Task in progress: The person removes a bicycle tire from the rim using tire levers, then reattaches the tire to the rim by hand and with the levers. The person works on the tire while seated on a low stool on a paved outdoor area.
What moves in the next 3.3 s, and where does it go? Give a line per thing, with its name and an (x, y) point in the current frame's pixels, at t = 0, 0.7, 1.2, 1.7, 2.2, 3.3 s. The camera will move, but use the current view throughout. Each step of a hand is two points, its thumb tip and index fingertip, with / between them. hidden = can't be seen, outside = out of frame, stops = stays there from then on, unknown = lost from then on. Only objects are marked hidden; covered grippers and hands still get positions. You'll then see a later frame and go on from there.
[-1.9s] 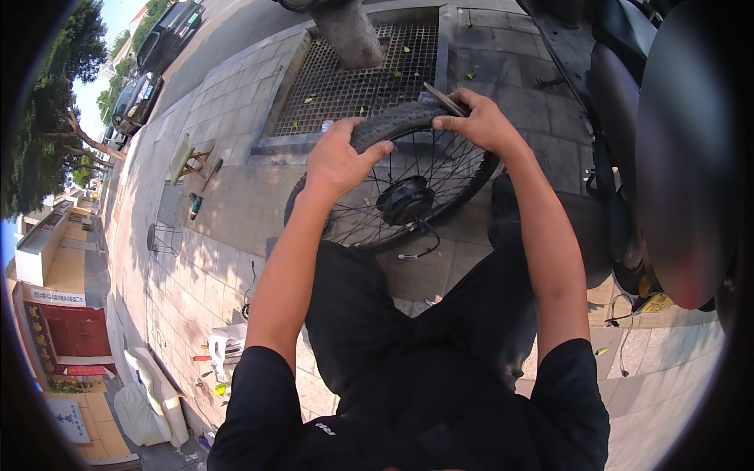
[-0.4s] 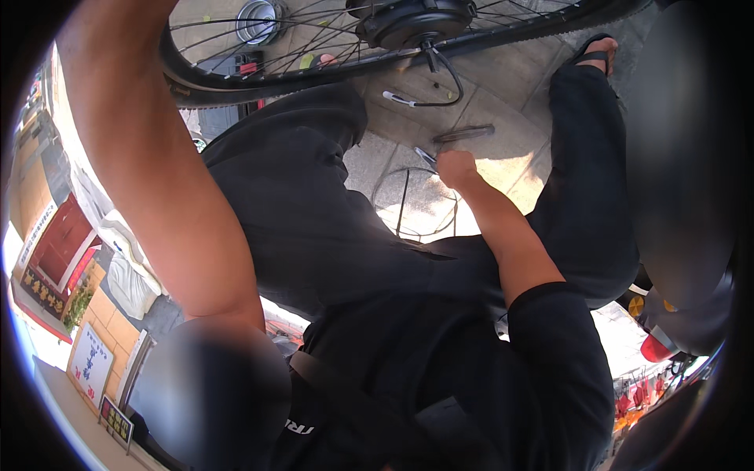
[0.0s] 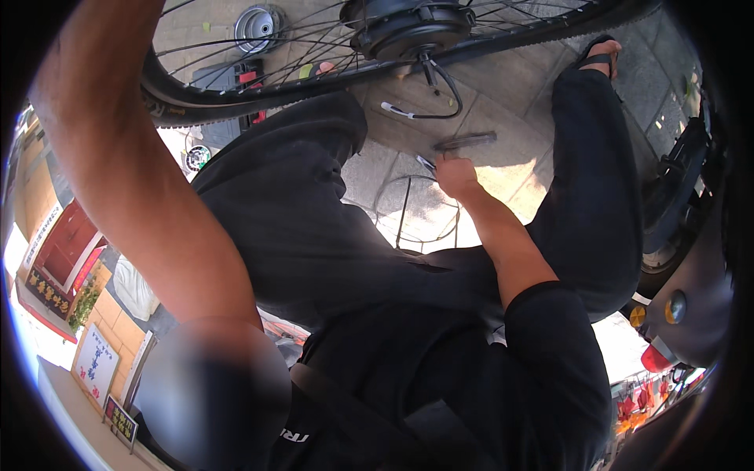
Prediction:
bicycle wheel with knobby tire and hub motor: hidden (300, 111) (332, 107) (352, 43) (332, 52) (354, 45)
short dark flat tire lever: (465, 141) (450, 191) (475, 178) (435, 140) (443, 120) (489, 108)
right hand: (444, 170)/(443, 163) (433, 177)/(436, 173) (464, 102)/(429, 51) (422, 50)/(388, 15) (429, 17)/(407, 41) outside/(409, 11)

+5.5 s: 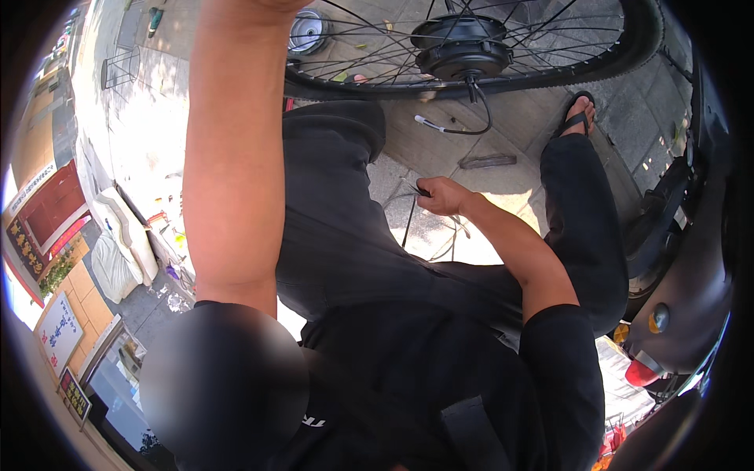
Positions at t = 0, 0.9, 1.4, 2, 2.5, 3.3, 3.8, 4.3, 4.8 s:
bicycle wheel with knobby tire and hub motor: hidden (463, 40) (471, 27) (460, 30) (462, 31) (490, 33) (493, 33) (487, 33) (482, 30)
long tire lever with shiny tip: (424, 192) (546, 167) (533, 182) (536, 157) (540, 81) (597, 43) (629, 48) stops
right hand: (421, 199)/(426, 195) (492, 54)/(486, 116) (488, 57)/(478, 126) (514, 50)/(460, 87) (469, 36)/(483, 67) (501, 31)/(505, 4) (522, 50)/outside (519, 47)/outside (510, 40)/outside

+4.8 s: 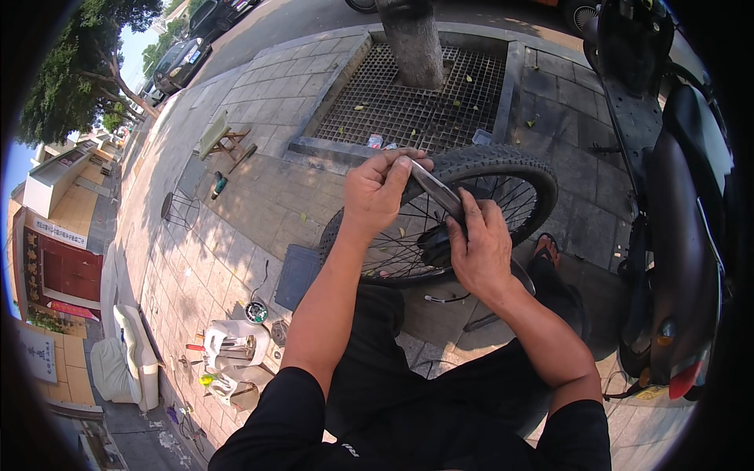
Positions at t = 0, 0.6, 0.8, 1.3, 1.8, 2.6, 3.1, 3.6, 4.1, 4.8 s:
bicycle wheel with knobby tire and hub motor: (438, 224) (439, 222) (437, 224) (421, 233) (421, 232) (421, 231) (421, 230) (421, 232) (423, 229) (425, 226)
long tire lever with shiny tip: (457, 211) (454, 214) (446, 227) (439, 235) (445, 224) (454, 238) (453, 241) (445, 229) (447, 219) (451, 223)
left hand: (407, 158)/(420, 154) (393, 150)/(418, 154) (411, 171)/(422, 162) (411, 160)/(414, 148) (412, 151)/(411, 141) (411, 153)/(418, 144) (407, 150)/(415, 145) (407, 153)/(420, 151) (411, 162)/(418, 149) (412, 165)/(418, 149)
right hand: (455, 224)/(465, 190) (447, 226)/(453, 201) (439, 229)/(433, 233) (437, 232)/(425, 244) (451, 227)/(442, 252) (467, 217)/(456, 260) (464, 217)/(455, 264) (451, 224)/(448, 248) (451, 224)/(447, 241) (442, 225)/(444, 233)

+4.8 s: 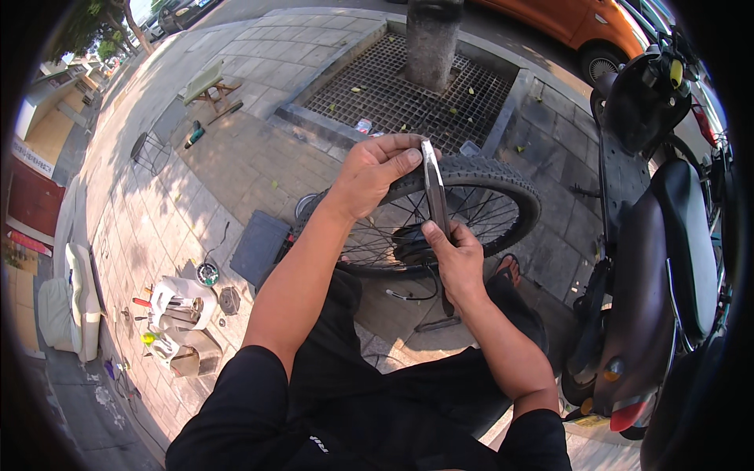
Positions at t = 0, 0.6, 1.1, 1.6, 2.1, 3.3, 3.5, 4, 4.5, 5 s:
long tire lever with shiny tip: (439, 224) (432, 244) (421, 228) (441, 220) (447, 219) (438, 221) (437, 220) (444, 223) (427, 228) (419, 233)
left hand: (418, 158)/(426, 145) (424, 167)/(428, 151) (392, 126)/(395, 128) (417, 152)/(412, 141) (415, 172)/(396, 148) (412, 178)/(396, 153) (417, 175)/(397, 156) (425, 185)/(414, 153) (410, 161)/(416, 151) (398, 145)/(403, 137)
right hand: (429, 224)/(426, 232) (416, 235)/(410, 248) (414, 246)/(422, 248) (447, 241)/(427, 255) (451, 238)/(435, 261) (441, 237)/(426, 259) (439, 237)/(424, 258) (442, 240)/(428, 264) (429, 246)/(424, 270) (422, 248)/(413, 272)

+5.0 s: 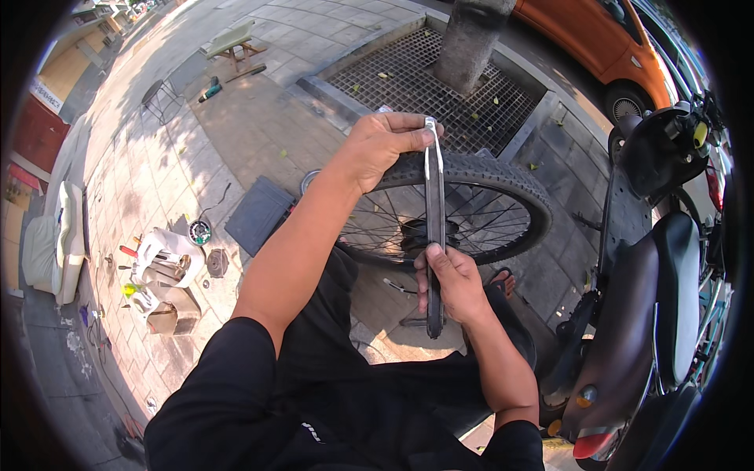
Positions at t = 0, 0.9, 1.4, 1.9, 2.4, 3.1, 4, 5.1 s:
long tire lever with shiny tip: (435, 228) (442, 236) (433, 228) (451, 245) (452, 231) (453, 241) (468, 239) (467, 241)
left hand: (432, 137)/(437, 131) (422, 120)/(428, 128) (427, 129)/(432, 129) (434, 166)/(418, 138) (441, 164)/(422, 152) (444, 170)/(424, 148) (458, 174)/(442, 155) (459, 174)/(441, 155)
right hand: (434, 243)/(419, 266) (452, 235)/(441, 276) (438, 235)/(419, 264) (454, 257)/(443, 279) (452, 239)/(442, 259) (452, 248)/(440, 268) (453, 246)/(449, 265) (448, 252)/(444, 274)

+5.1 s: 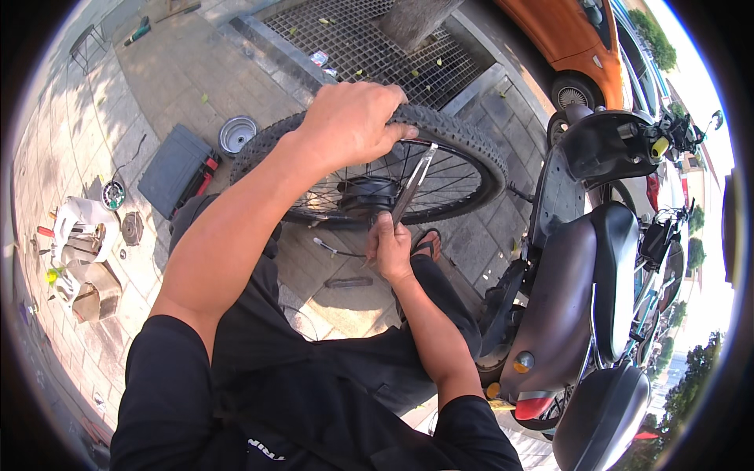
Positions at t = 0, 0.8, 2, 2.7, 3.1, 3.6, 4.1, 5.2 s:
bicycle wheel with knobby tire and hub motor: (371, 179) (367, 183) (363, 187) (359, 198) (358, 193) (360, 190) (384, 188) (408, 189)
long tire lever with shiny tip: (403, 203) (395, 239) (424, 246) (453, 278) (434, 264) (425, 251) (401, 231) (378, 230)
left hand: (411, 131)/(391, 108) (415, 143)/(400, 117) (422, 142)/(402, 125) (423, 163)/(426, 135) (419, 153)/(434, 121) (422, 153)/(434, 121) (411, 158)/(425, 146) (389, 122)/(399, 122)
right hand: (382, 214)/(376, 236) (384, 248)/(380, 273) (430, 242)/(412, 274) (464, 266)/(446, 304) (443, 256)/(428, 290) (432, 242)/(418, 277) (407, 229)/(391, 269) (383, 220)/(365, 262)

